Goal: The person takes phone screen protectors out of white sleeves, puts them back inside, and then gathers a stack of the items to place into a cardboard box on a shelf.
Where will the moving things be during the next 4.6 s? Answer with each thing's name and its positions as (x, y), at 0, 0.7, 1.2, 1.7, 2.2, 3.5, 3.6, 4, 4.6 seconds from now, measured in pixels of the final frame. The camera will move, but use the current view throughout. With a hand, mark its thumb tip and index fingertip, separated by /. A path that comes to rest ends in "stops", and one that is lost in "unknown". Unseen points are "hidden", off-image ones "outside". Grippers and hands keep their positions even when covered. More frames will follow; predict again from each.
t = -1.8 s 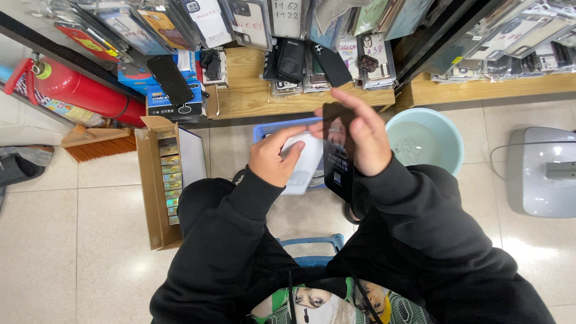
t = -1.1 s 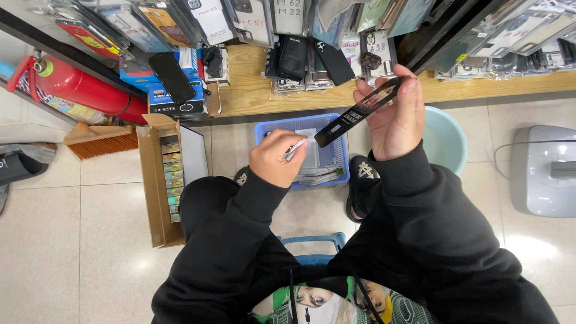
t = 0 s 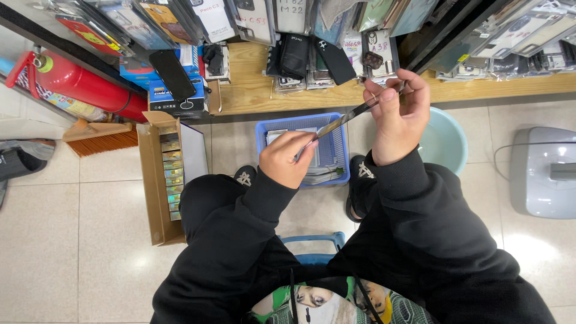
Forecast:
white paper sleeve: (305, 149) (301, 161) (306, 155) (291, 137) (310, 149) (277, 152) stops
black glass screen protector: (353, 113) (302, 154) hidden hidden hidden hidden hidden hidden hidden
white paper sleeve: hidden hidden hidden hidden hidden (304, 136) (304, 136) (309, 145) (291, 110)
left hand: (311, 141)/(318, 136) (294, 126)/(293, 123) (308, 132)/(302, 137) (245, 98)/(252, 95) (305, 145)/(290, 146) (314, 214)/(297, 183) (317, 217)/(299, 189) (313, 218)/(300, 188) (261, 126)/(244, 118)
right hand: (388, 88)/(400, 73) (309, 145)/(306, 118) (313, 136)/(309, 116) (285, 176)/(286, 181) (315, 120)/(317, 123) (295, 144)/(319, 138) (295, 148)/(319, 138) (307, 149)/(324, 146) (297, 113)/(303, 117)

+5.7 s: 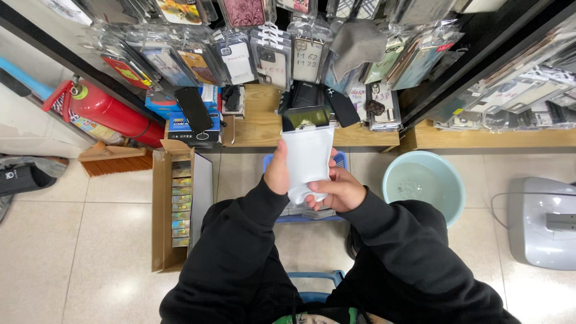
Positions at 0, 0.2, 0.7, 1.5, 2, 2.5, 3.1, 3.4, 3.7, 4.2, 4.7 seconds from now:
white paper sleeve: (308, 164) (300, 171) (345, 226) (325, 221) (310, 213) (288, 201) (303, 209) (307, 212) (294, 206) (304, 214) (311, 214)
black glass screen protector: (306, 121) (293, 118) (364, 166) (332, 198) (316, 189) (295, 173) (305, 186) (317, 194) (295, 173) (314, 191) (317, 190)
left hand: (276, 132)/(329, 145) (294, 142)/(319, 139) (354, 221)/(372, 203) (311, 171)/(356, 182) (295, 169)/(330, 165) (268, 150)/(305, 144) (285, 161)/(315, 156) (304, 176)/(331, 172) (275, 153)/(312, 147) (288, 164)/(316, 162) (301, 153)/(341, 172)
right hand: (309, 186)/(306, 185) (338, 162)/(325, 158) (397, 143)/(354, 129) (360, 142)/(327, 147) (343, 183)/(335, 137) (305, 231)/(285, 191) (310, 227)/(290, 189) (342, 189)/(328, 142) (304, 251)/(280, 212) (311, 221)/(293, 185) (348, 187)/(343, 134)

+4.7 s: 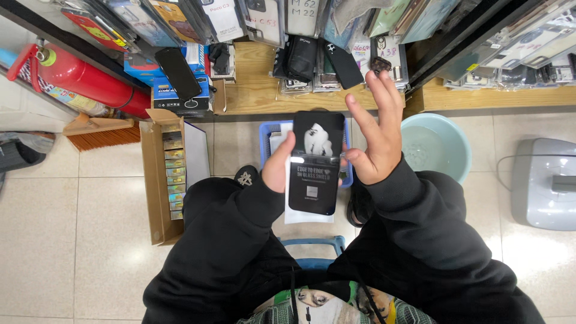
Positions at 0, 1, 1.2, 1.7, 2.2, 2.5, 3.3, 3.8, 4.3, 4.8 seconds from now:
white paper sleeve: (309, 189) (272, 165) (264, 160) (272, 167) (274, 169) (273, 161) (307, 159) (293, 146) (307, 151) (308, 145)
black glass screen protector: (316, 163) (264, 126) (255, 122) (262, 127) (265, 129) (281, 132) (327, 157) (366, 150) (362, 147) (353, 155)
left hand: (296, 121)/(342, 142) (233, 106)/(275, 95) (222, 106)/(257, 84) (212, 103)/(259, 81) (223, 107)/(236, 81) (259, 114)/(252, 86) (339, 172)/(306, 107) (287, 122)/(291, 132) (303, 132)/(294, 143) (308, 142)/(302, 143)
right hand: (350, 159)/(345, 97) (316, 220)/(295, 166) (315, 220)/(292, 170) (312, 215)/(290, 169) (311, 218)/(291, 173) (312, 222)/(287, 181) (334, 145)/(332, 101) (416, 117)/(359, 93) (402, 110)/(352, 89) (374, 142)/(351, 103)

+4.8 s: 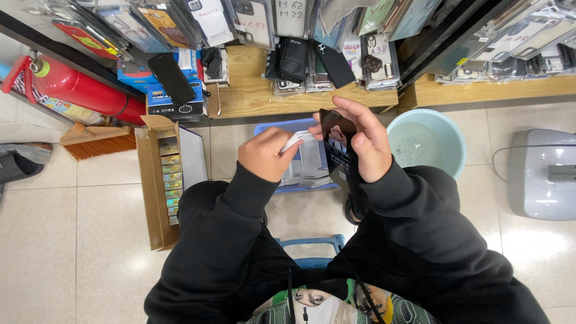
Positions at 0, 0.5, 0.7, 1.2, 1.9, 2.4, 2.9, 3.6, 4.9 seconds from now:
white paper sleeve: (297, 144) (305, 144) (304, 159) (306, 160) (304, 153) (306, 165) (304, 150) (301, 147) (277, 153)
black glass screen protector: (340, 151) (347, 150) (348, 143) (367, 115) (328, 132) (307, 157) hidden hidden hidden
left hand: (297, 141)/(293, 142) (302, 145)/(298, 146) (304, 144)/(309, 129) (310, 144)/(306, 146) (314, 143)/(316, 144) (304, 134)/(301, 131) (302, 131)/(297, 130) (285, 137)/(279, 143) (326, 221)/(327, 219)
right hand: (360, 138)/(337, 100) (367, 125)/(344, 90) (373, 119)/(350, 84) (420, 89)/(403, 70) (342, 115)/(364, 87) (309, 146)/(306, 122) (303, 145)/(308, 116) (281, 172)/(279, 170) (285, 144)/(287, 142)

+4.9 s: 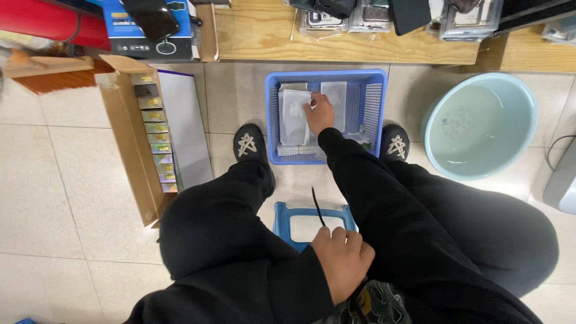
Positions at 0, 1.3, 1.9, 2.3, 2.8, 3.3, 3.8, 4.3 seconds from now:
white paper sleeve: (334, 104) (372, 105) (356, 217) (376, 288) outside outside (379, 319) outside
black glass screen protector: hidden hidden (348, 131) (385, 184) (476, 273) (534, 268) (388, 288) (362, 274)
left hand: (358, 245)/(360, 245) (310, 156)/(306, 114) (327, 177)/(405, 164) (373, 248)/(413, 213) (431, 316)/(470, 296) (411, 296)/(457, 298) (361, 224)/(430, 250) (320, 221)/(403, 242)
right hand: (307, 105)/(309, 101) (355, 123)/(368, 96) (343, 243)/(346, 229) (391, 252)/(371, 217) (559, 300)/(464, 204) outside (481, 274)/(413, 208) outside/(369, 263)

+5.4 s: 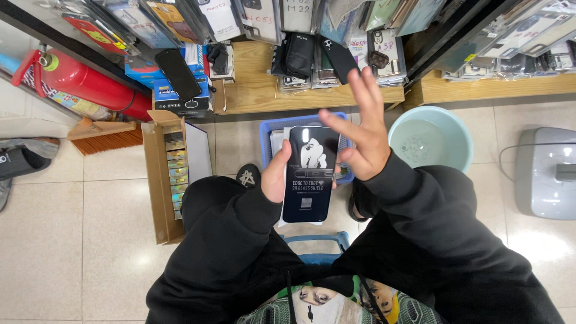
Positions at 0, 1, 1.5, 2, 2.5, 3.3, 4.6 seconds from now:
white paper sleeve: (301, 191) (298, 178) (298, 186) (291, 176) (270, 162) (268, 165) (301, 156)
black glass screen protector: (311, 175) (314, 178) (301, 167) (289, 149) (256, 133) (256, 133) (315, 158)
left hand: (287, 145)/(324, 148) (273, 142)/(320, 138) (270, 133)/(321, 141) (257, 122)/(296, 116) (222, 110)/(257, 89) (211, 112)/(234, 87) (337, 171)/(309, 111)
right hand: (346, 159)/(318, 114) (321, 190)/(298, 140) (329, 168)/(318, 110) (326, 171)/(305, 120) (321, 216)/(288, 161) (311, 207)/(289, 165) (321, 157)/(319, 107)

